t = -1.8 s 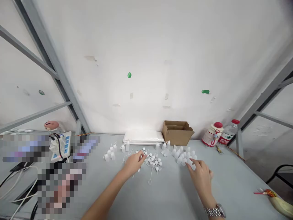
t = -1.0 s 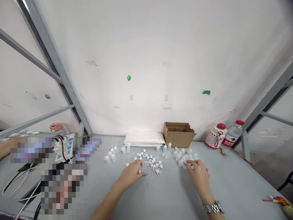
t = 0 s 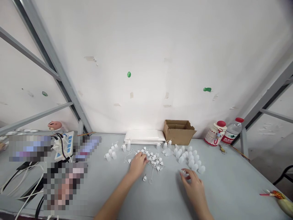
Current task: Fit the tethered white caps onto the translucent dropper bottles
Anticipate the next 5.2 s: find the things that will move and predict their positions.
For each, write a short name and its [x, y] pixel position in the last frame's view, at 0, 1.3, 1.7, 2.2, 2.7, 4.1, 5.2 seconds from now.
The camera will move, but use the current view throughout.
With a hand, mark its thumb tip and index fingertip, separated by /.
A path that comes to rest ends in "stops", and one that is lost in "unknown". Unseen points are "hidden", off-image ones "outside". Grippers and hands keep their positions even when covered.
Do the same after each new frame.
translucent dropper bottle: [184, 174] [153, 164] [152, 168] [153, 166] [153, 165] [151, 166] [149, 169]
left hand: [147, 159]/[147, 161] [147, 157]/[148, 156] [145, 158]/[148, 156] [147, 159]/[145, 152] [149, 157]/[147, 149] [146, 159]/[151, 155] [147, 161]/[148, 156]
right hand: [181, 173]/[181, 172] [151, 165]/[150, 163] [150, 170]/[149, 165] [154, 171]/[153, 160] [154, 170]/[152, 161] [152, 169]/[149, 176] [152, 168]/[151, 178]

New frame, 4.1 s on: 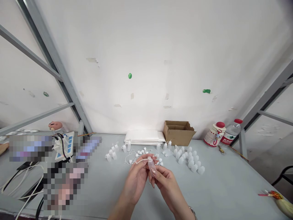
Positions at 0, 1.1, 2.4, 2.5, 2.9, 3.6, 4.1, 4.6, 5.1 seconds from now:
translucent dropper bottle: [152, 166] [149, 169] [152, 171] [151, 170] [153, 173] [153, 168] [153, 167] [152, 167] [161, 160]
thin white cap tether: [141, 160] [141, 160] [145, 160] [145, 160] [146, 164] [144, 161] [149, 151] [146, 151] [159, 149]
left hand: [146, 159]/[151, 156] [148, 162]/[148, 157] [146, 165]/[149, 159] [145, 164]/[148, 157] [146, 166]/[149, 160] [152, 167]/[152, 161] [149, 164]/[154, 158] [149, 164]/[153, 160] [130, 160]/[128, 154]
right hand: [153, 169]/[150, 176] [152, 169]/[152, 178] [155, 171]/[148, 175] [156, 167]/[150, 172] [156, 173]/[149, 178] [155, 174]/[156, 166] [157, 170]/[152, 172] [155, 170]/[151, 172] [165, 164]/[162, 164]

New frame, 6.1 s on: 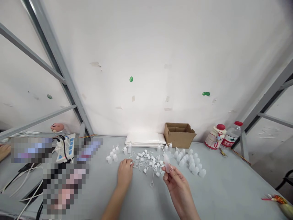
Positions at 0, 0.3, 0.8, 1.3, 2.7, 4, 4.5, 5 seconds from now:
translucent dropper bottle: [167, 163] [167, 163] [155, 172] [154, 174] [151, 174] [153, 179] [157, 170] [154, 174]
thin white cap tether: [163, 150] [163, 150] [148, 162] [143, 161] [136, 166] [142, 170] [148, 164] [141, 165]
white nozzle cap: [131, 163] [132, 159] [147, 167] [146, 165] [147, 169] [149, 174] [155, 163] [149, 169]
left hand: [131, 163]/[133, 162] [133, 159]/[134, 157] [149, 166]/[148, 162] [146, 164]/[147, 161] [145, 165]/[147, 163] [148, 169]/[148, 170] [137, 158]/[145, 158] [138, 162]/[140, 159]
right hand: [170, 167]/[167, 168] [170, 167]/[167, 168] [161, 172]/[155, 178] [157, 174]/[153, 180] [153, 176]/[150, 176] [156, 176]/[152, 187] [160, 170]/[153, 175] [155, 176]/[151, 177]

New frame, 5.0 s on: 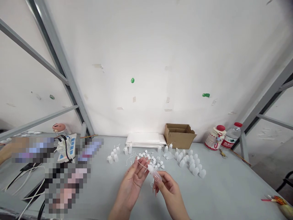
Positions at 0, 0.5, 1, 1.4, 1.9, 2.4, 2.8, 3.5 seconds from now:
translucent dropper bottle: [155, 174] [154, 177] [154, 178] [154, 178] [155, 178] [154, 177] [154, 179] [173, 163]
thin white cap tether: [142, 165] [141, 166] [141, 169] [141, 169] [143, 169] [145, 168] [147, 166] [169, 160]
white nozzle cap: [150, 168] [148, 171] [147, 171] [148, 171] [149, 172] [150, 170] [151, 172] [171, 161]
left hand: [139, 162]/[141, 159] [138, 162]/[140, 158] [142, 161]/[146, 162] [142, 162]/[147, 163] [145, 164]/[152, 168] [146, 160]/[153, 162] [150, 163]/[155, 166] [150, 169]/[153, 166]
right hand: [156, 176]/[152, 177] [154, 180]/[152, 181] [153, 182]/[152, 181] [154, 182]/[152, 181] [156, 183]/[154, 182] [155, 178]/[153, 183] [155, 180]/[152, 185] [170, 163]/[170, 160]

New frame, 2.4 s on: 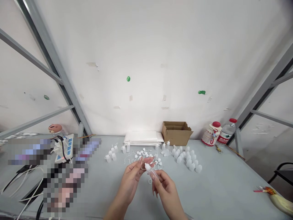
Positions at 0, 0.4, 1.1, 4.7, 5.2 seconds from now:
translucent dropper bottle: [152, 174] [152, 175] [170, 159] [167, 152] [167, 152]
thin white cap tether: [142, 165] [144, 164] [166, 157] hidden hidden
white nozzle cap: [147, 167] [148, 169] [168, 158] hidden hidden
left hand: [142, 158]/[150, 159] [147, 160]/[152, 163] [147, 166]/[151, 163] unknown
right hand: [152, 174]/[150, 180] [151, 176]/[149, 181] [167, 159]/[167, 157] unknown

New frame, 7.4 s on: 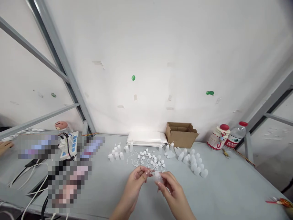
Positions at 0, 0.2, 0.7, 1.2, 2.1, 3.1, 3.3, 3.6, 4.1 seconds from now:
thin white cap tether: [152, 172] [152, 171] [152, 170] [155, 170] [159, 174] [159, 171] [159, 172] [158, 174] [156, 169]
left hand: [150, 170]/[149, 175] [150, 171]/[148, 176] [152, 171]/[153, 165] [156, 170]/[158, 165] [156, 174]/[160, 173] [151, 173]/[159, 170] [150, 173]/[158, 170] [150, 173]/[158, 170] [155, 175]/[159, 175]
right hand: [159, 180]/[155, 177] [156, 181]/[154, 178] [157, 181]/[155, 174] [158, 178]/[156, 173] [156, 181]/[154, 184] [157, 180]/[154, 187] [155, 182]/[153, 185] [154, 181]/[153, 182] [155, 183]/[152, 180]

